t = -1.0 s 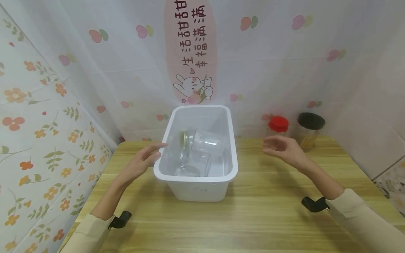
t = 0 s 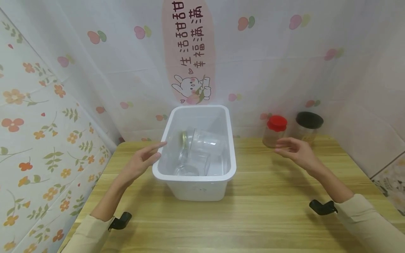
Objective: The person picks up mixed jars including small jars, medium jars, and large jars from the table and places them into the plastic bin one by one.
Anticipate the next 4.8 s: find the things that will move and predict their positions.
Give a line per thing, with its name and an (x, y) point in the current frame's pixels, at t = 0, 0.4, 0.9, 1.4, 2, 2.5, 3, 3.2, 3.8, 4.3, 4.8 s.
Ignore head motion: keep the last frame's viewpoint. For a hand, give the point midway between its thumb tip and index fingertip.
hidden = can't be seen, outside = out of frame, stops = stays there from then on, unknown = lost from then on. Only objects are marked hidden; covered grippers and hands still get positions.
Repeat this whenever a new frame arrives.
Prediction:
right hand: (280, 147) (284, 146) (286, 143) (286, 136) (282, 124) (281, 121) (279, 122) (278, 124) (278, 126) stops

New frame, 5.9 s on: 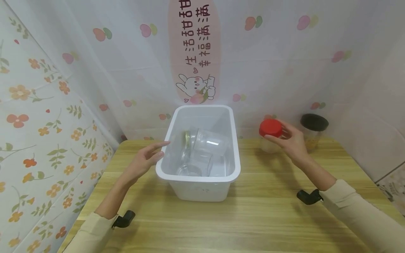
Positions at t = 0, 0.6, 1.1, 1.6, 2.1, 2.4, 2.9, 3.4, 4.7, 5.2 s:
clear jar with red lid: (270, 136) (266, 135) (264, 133) (261, 132) (259, 129) (257, 126) (253, 125) (249, 121) (232, 113) (223, 115)
right hand: (274, 127) (269, 125) (267, 125) (264, 124) (261, 121) (258, 120) (253, 119) (248, 116) (230, 106) (218, 110)

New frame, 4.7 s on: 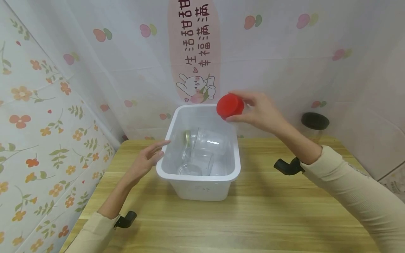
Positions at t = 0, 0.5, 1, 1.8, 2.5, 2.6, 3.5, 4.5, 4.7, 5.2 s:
clear jar with red lid: (232, 112) (223, 114) (211, 124) (205, 141) (216, 165) stops
right hand: (230, 106) (218, 109) (205, 121) (196, 140) (206, 139) (208, 138) (244, 132) (265, 142) (268, 144) (279, 145)

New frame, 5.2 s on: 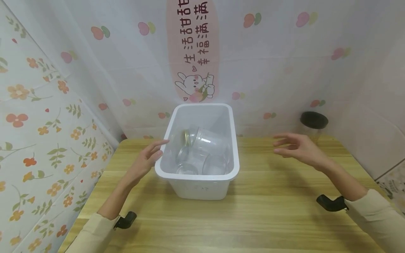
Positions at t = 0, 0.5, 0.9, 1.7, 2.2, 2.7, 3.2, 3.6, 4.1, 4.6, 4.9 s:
right hand: (278, 144) (287, 145) (294, 145) (312, 143) (322, 140) (329, 129) (328, 121) (320, 120) stops

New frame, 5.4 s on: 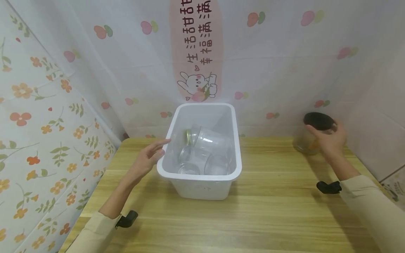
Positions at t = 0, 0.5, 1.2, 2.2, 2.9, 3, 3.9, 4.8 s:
large clear jar with black lid: (313, 133) (312, 134) (309, 135) (298, 134) (287, 135) (285, 135) (274, 137) (263, 135)
right hand: (323, 120) (324, 122) (319, 124) (308, 124) (296, 124) (294, 124) (280, 127) (268, 124)

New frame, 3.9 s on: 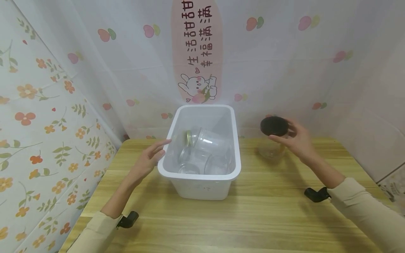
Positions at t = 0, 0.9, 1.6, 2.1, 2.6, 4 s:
large clear jar with black lid: (273, 138) (262, 135) (258, 131) (257, 125) (251, 120) (238, 104)
right hand: (278, 128) (267, 125) (262, 122) (259, 116) (252, 114) (236, 97)

